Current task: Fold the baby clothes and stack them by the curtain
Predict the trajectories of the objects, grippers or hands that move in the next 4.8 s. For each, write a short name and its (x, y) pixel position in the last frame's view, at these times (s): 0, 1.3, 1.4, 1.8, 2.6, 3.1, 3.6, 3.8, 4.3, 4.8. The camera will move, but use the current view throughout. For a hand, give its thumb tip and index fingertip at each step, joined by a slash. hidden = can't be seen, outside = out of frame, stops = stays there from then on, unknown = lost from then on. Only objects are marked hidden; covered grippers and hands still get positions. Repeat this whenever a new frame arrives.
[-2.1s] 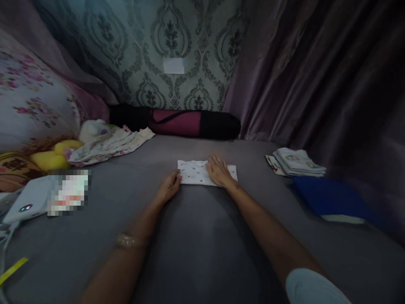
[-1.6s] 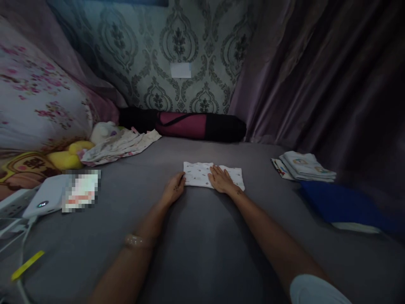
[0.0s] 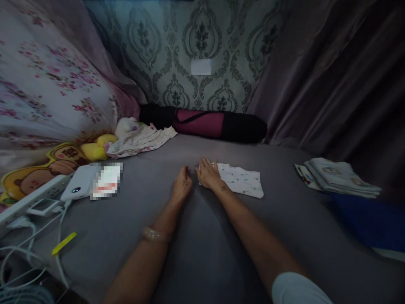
white patterned folded baby garment: (229, 178) (229, 178) (229, 178) (228, 178) (229, 179) (229, 178) (230, 180) (244, 189) (240, 187) (234, 189)
left hand: (187, 174)/(190, 167) (221, 192)/(222, 182) (220, 191)/(222, 182) (221, 192)/(221, 181) (229, 175)/(229, 172) (229, 175)/(228, 170) (233, 178)/(230, 172) (244, 187)/(241, 181) (246, 191)/(243, 181) (231, 186)/(232, 180)
right hand: (197, 170)/(200, 162) (231, 181)/(229, 173) (233, 181)/(232, 173) (257, 176)/(255, 172) (254, 182)/(253, 184) unknown

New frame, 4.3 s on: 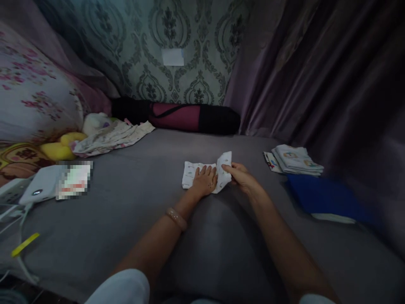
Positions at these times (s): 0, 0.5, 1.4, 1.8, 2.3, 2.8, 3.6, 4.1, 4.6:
white patterned folded baby garment: (209, 175) (203, 176) (195, 177) (197, 176) (195, 176) (195, 176) (197, 174) (194, 171) (194, 156)
left hand: (216, 178)/(215, 169) (203, 175)/(204, 169) (186, 168)/(185, 177) (186, 176)/(183, 171) (179, 171)/(178, 167) (173, 169)/(175, 168) (190, 175)/(186, 179) (193, 170)/(192, 171) (198, 176)/(200, 167)
right hand: (220, 166)/(221, 169) (208, 167)/(208, 171) (197, 158)/(192, 163) (196, 170)/(199, 163) (194, 167)/(198, 160) (179, 174)/(186, 164) (190, 177)/(188, 175) (197, 169)/(193, 170) (195, 155)/(193, 153)

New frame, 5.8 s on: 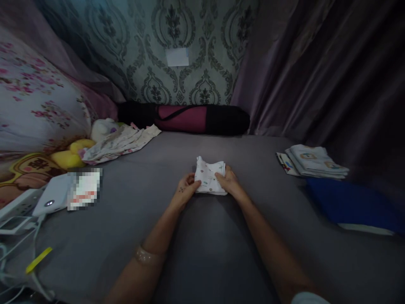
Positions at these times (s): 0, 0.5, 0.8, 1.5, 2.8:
white patterned folded baby garment: (211, 177) (210, 179) (209, 178) (209, 178) (204, 187)
left hand: (202, 182)/(198, 175) (194, 179)/(195, 176) (188, 177)/(191, 174) (184, 179)/(186, 176) (203, 179)/(204, 176)

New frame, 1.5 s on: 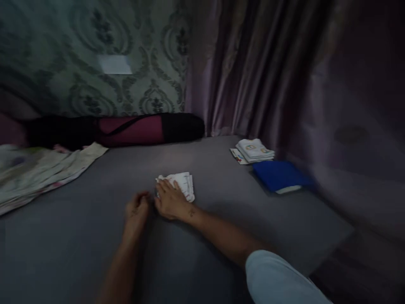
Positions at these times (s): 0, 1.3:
white patterned folded baby garment: (177, 187) (172, 199)
left hand: (147, 198)/(149, 194) (168, 192)/(169, 187)
right hand: (154, 196)/(156, 183) (181, 193)/(185, 188)

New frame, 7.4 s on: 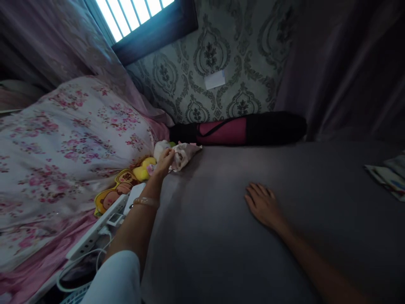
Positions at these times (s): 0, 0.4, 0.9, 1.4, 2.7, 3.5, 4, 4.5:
cream long-sleeved printed baby shirt: (189, 165) (203, 175) (209, 183) (215, 189) (227, 196) (238, 197) (234, 201) (237, 191)
right hand: (248, 197)/(247, 189) (249, 196)/(247, 189) (251, 195)/(247, 187) (252, 200)/(239, 186) (257, 201)/(252, 196) (283, 186)/(271, 185) (246, 206)/(234, 195) (261, 181)/(256, 179)

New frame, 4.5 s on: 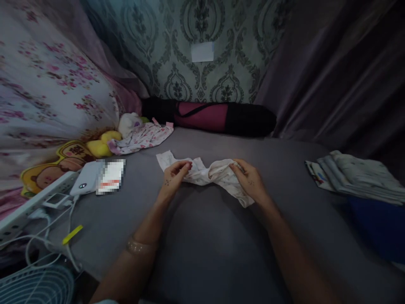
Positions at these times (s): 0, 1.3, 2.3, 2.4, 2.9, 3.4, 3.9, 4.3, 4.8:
cream long-sleeved printed baby shirt: (209, 173) (237, 183) (258, 145) (256, 152) (250, 156) (252, 158) (266, 172) (260, 171) (268, 163)
left hand: (190, 165)/(191, 165) (211, 111)/(199, 122) (238, 97)/(221, 107) (237, 93)/(221, 103) (228, 102)/(215, 108) (238, 103)/(223, 110) (249, 110)/(235, 112) (248, 103)/(237, 113) (261, 105)/(232, 117)
right hand: (232, 166)/(228, 163) (313, 122)/(300, 125) (325, 124)/(304, 122) (320, 123)/(300, 121) (307, 110)/(295, 111) (329, 112)/(314, 115) (319, 115)/(305, 117) (325, 114)/(305, 108) (325, 105)/(314, 115)

